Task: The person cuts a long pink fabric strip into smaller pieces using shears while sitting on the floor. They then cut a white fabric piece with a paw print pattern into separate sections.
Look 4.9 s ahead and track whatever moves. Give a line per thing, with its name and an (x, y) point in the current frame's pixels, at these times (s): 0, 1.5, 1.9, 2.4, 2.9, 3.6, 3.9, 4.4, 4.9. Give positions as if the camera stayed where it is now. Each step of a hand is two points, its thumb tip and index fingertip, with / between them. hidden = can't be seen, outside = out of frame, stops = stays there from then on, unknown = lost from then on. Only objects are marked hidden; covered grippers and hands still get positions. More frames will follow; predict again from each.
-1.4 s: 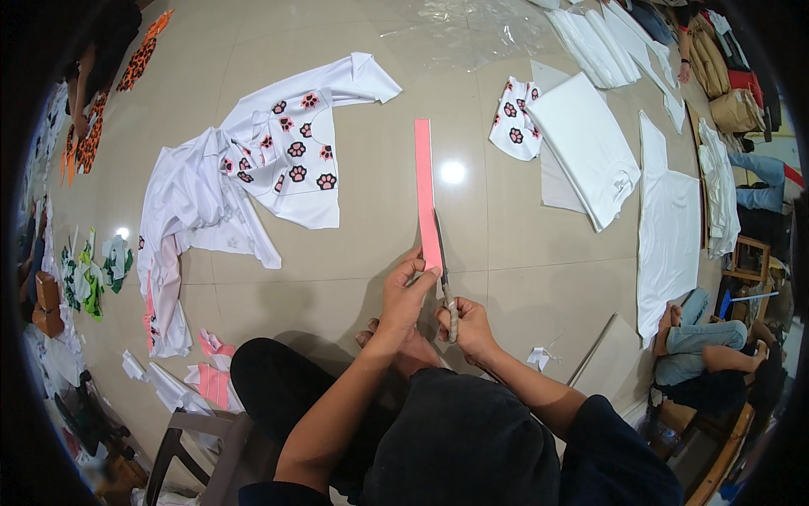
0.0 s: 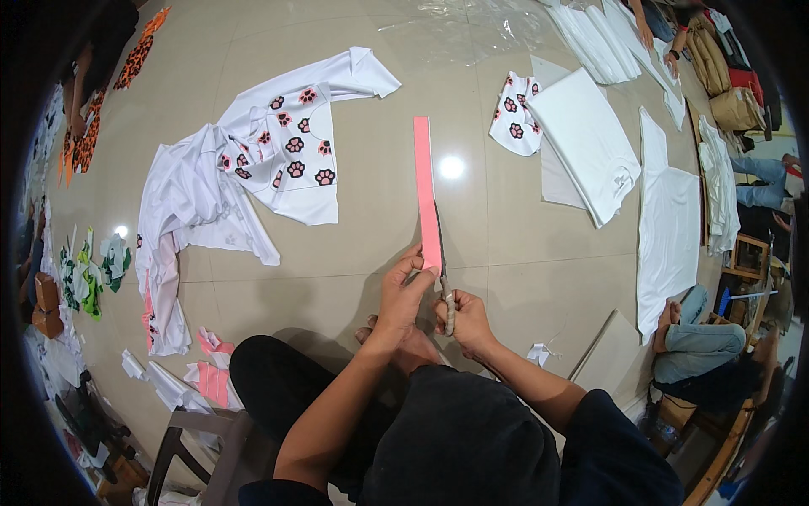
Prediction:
large metal shears: (444, 271) (443, 261) (443, 256) (443, 254) (443, 254) (442, 261) (440, 267) (450, 286) (452, 292)
narrow pink fabric strip: (425, 199) (425, 202) (425, 204) (426, 207) (426, 210) (425, 217) (424, 218) (422, 213) (423, 224)
left hand: (435, 270)/(435, 272) (430, 276)/(433, 277) (431, 278)/(434, 282) (431, 279)/(433, 284) (430, 281)/(431, 285) (425, 284)/(426, 287) (415, 264)/(416, 266) (421, 246)/(410, 239) (427, 238)/(419, 238)
right hand: (434, 302)/(439, 307) (434, 294)/(438, 298) (431, 281)/(436, 290) (431, 281)/(437, 289) (432, 283)/(438, 289) (432, 288)/(437, 294) (432, 298)/(438, 304) (447, 321)/(451, 323) (448, 326)/(452, 330)

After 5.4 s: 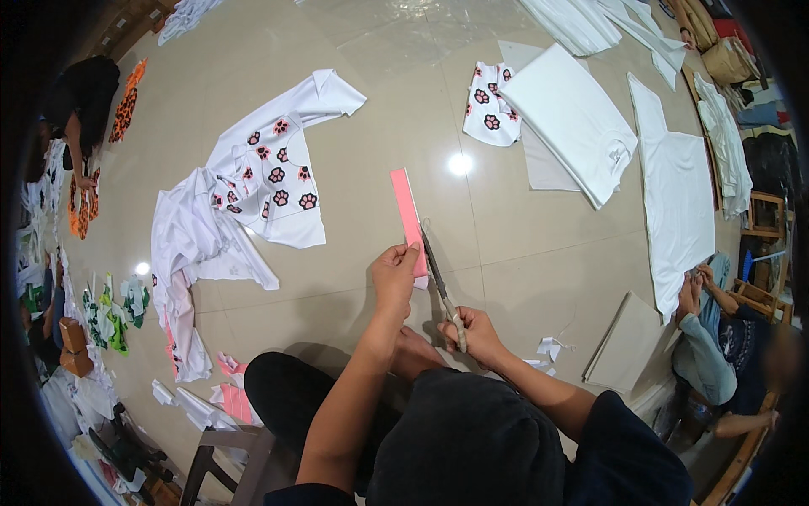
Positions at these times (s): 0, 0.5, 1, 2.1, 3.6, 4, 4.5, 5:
large metal shears: (441, 290) (437, 282) (437, 282) (438, 282) (437, 274) stops
right hand: (440, 324)/(447, 329) (433, 317)/(441, 321) (434, 318)/(442, 322) (434, 318)/(441, 321) (432, 308)/(438, 311) (434, 311)/(440, 313) (428, 305)/(437, 309) (428, 306)/(435, 309)

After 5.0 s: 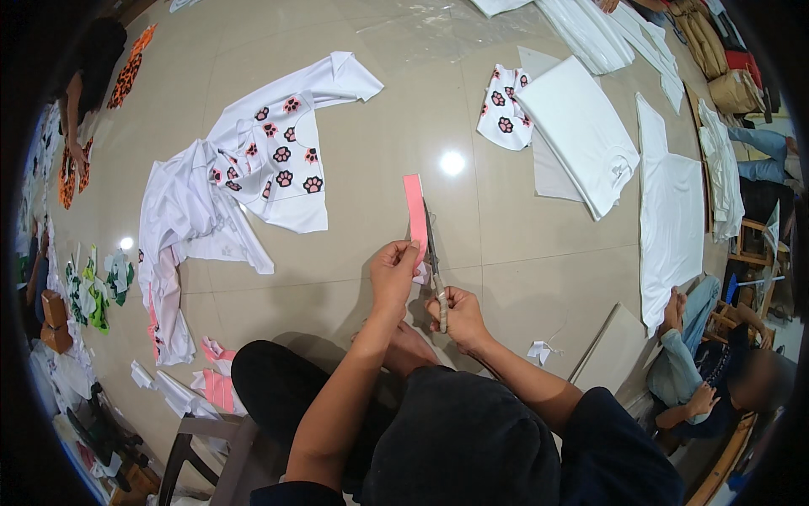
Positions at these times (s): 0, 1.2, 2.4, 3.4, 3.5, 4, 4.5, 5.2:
large metal shears: (435, 267) (434, 274) (431, 274) (433, 275) stops
right hand: (425, 302)/(432, 305) (429, 310)/(435, 313) (425, 308)/(430, 311) (424, 310)/(432, 314) (426, 316)/(434, 319) (429, 324)/(435, 326) (426, 320)/(432, 321) (425, 319)/(431, 320)

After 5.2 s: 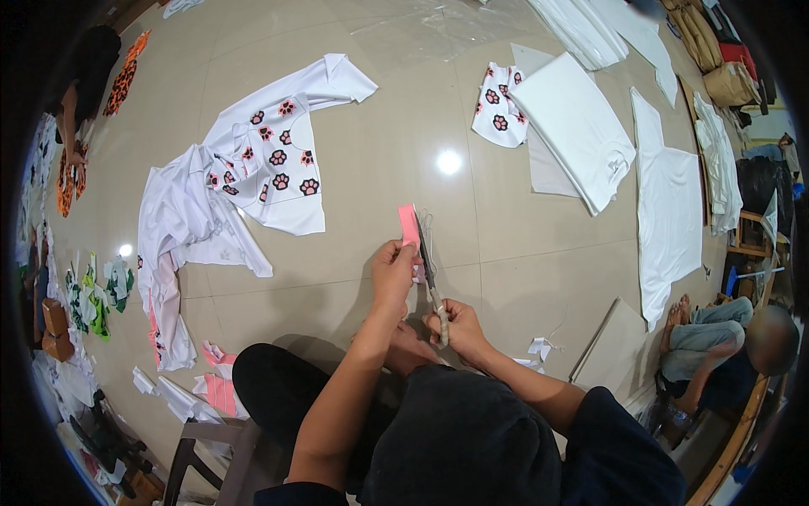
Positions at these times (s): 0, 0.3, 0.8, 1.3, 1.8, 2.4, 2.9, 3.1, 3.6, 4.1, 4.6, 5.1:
large metal shears: (431, 280) (429, 277) (430, 275) (431, 277) (430, 277) (431, 273) (432, 273) (430, 275) (523, 351) hidden hidden hidden
narrow pink fabric strip: (411, 238) (410, 237) (412, 236) (411, 236) (410, 237) (412, 238) (412, 238) (402, 243) (363, 286) (187, 413) (212, 379) (214, 375)
left hand: (412, 243)/(415, 249) (411, 246)/(416, 248) (413, 247)/(417, 250) (412, 247)/(416, 250) (411, 247)/(416, 250) (412, 247)/(417, 249) (414, 249)/(418, 251) (411, 254)/(408, 252) (350, 287)/(345, 282) (194, 402)/(192, 405) (221, 372)/(201, 370) (209, 388)/(211, 394)
right hand: (425, 318)/(431, 319) (424, 315)/(430, 316) (424, 314)/(431, 316) (425, 316)/(431, 317) (425, 314)/(431, 317) (425, 310)/(432, 313) (425, 311)/(430, 313) (427, 316)/(434, 316) (510, 381)/(520, 382) (374, 340)/(366, 331) (371, 336)/(364, 326) (372, 333)/(366, 324)

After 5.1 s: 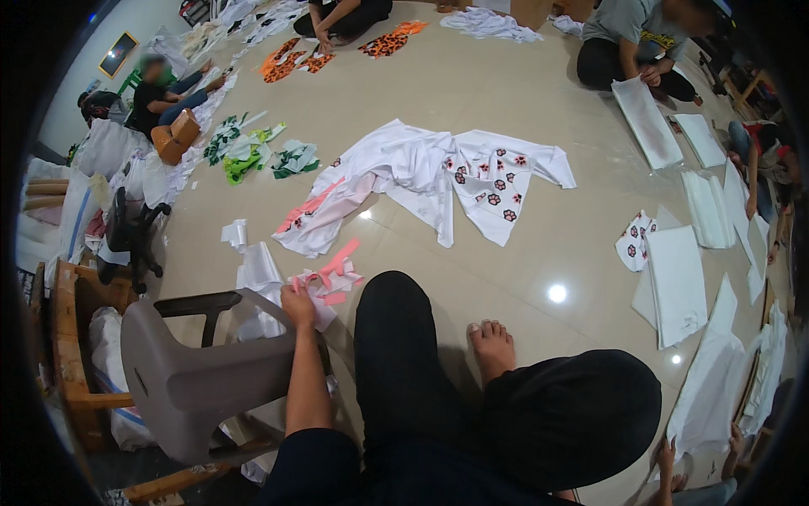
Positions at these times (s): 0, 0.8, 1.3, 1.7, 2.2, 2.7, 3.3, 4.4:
large metal shears: hidden hidden hidden hidden (598, 370) (599, 363) (602, 362) (590, 349)
wide pink fabric with white stripes: (307, 291) (270, 192) (544, 247) (550, 324) (553, 320) (525, 283) (532, 279) (545, 254)
left hand: (296, 288)/(291, 293) (278, 192)/(291, 187) (556, 323)/(556, 310) (528, 312)/(533, 292) (546, 324)/(562, 300) (507, 291)/(513, 258) (542, 262)/(554, 246) (525, 290)/(533, 271)
right hand: (473, 338)/(474, 329) (474, 338)/(475, 329) (472, 345)/(479, 334) (470, 344)/(475, 330) (466, 347)/(472, 332) (467, 346)/(465, 333) (546, 397)/(549, 405) (542, 387)/(551, 387)

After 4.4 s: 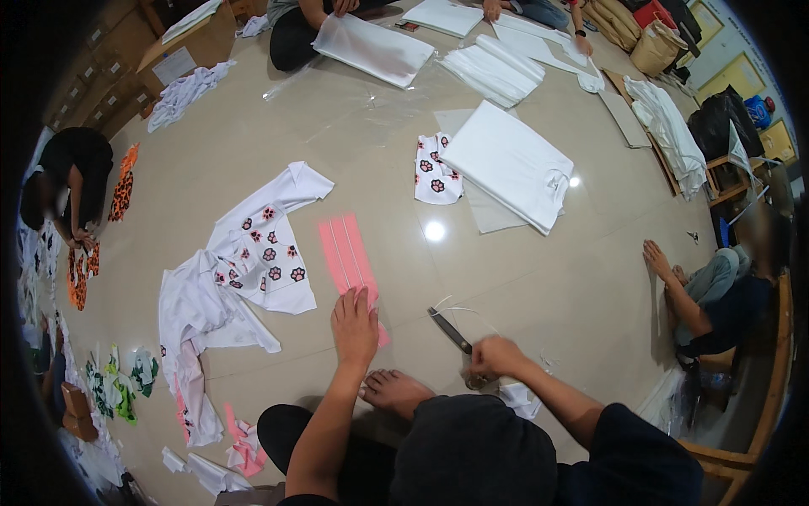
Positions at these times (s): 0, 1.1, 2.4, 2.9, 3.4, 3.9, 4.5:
large metal shears: (463, 344) (427, 356) (418, 372) stops
wide pink fabric with white stripes: (353, 276) hidden (359, 373) stops
large white paw print fabric: (253, 257) (253, 257) (268, 285) (312, 255) (225, 193) (265, 244) (290, 272)
left hand: (372, 312)/(362, 291) (248, 460)/(242, 452) (374, 318)/(369, 312) (233, 310)/(261, 292) (105, 297)/(108, 288) (183, 356)/(195, 346) (243, 394)/(251, 409)
right hand: (470, 363)/(478, 355) (453, 340)/(456, 327) (427, 329)/(419, 332) (390, 266)/(367, 236) (342, 84)/(314, 85) (370, 234)/(369, 239) (398, 273)/(407, 259)

